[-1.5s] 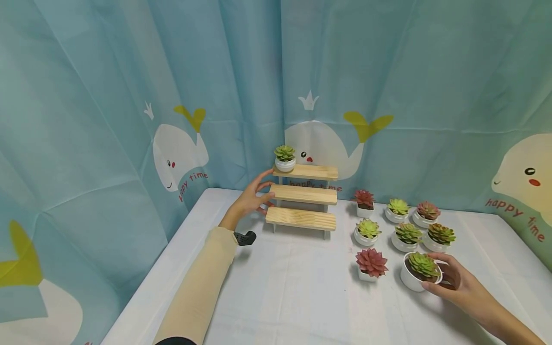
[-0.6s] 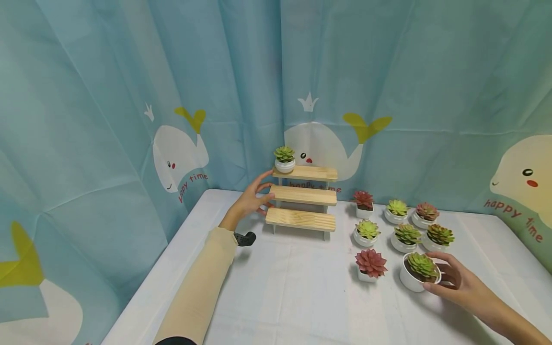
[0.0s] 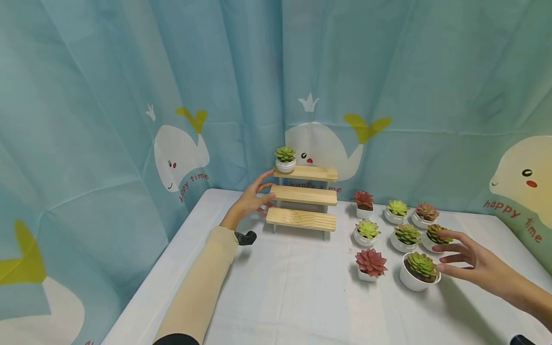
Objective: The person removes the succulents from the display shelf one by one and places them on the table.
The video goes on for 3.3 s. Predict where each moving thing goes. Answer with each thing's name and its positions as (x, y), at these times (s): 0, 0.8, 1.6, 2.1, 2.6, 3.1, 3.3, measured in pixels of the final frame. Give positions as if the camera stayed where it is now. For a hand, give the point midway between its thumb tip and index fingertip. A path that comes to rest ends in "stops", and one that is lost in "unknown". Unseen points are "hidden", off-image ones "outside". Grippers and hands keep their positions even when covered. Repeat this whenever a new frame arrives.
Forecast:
right hand: (438, 249) (425, 194) (395, 174) (366, 165) (339, 162) (320, 160) (313, 160)

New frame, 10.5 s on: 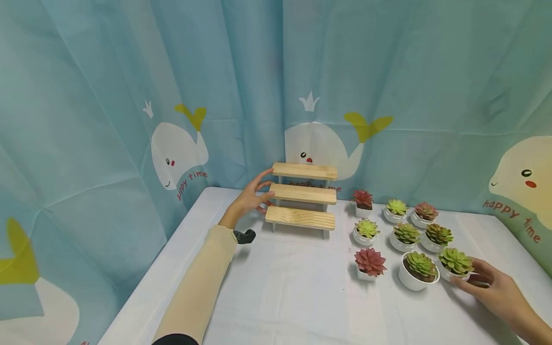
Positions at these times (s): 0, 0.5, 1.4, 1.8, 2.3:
left hand: (274, 181) (274, 181) (271, 177) (265, 174) (263, 173)
right hand: (459, 268) (461, 272) (468, 263) (481, 243) (467, 231)

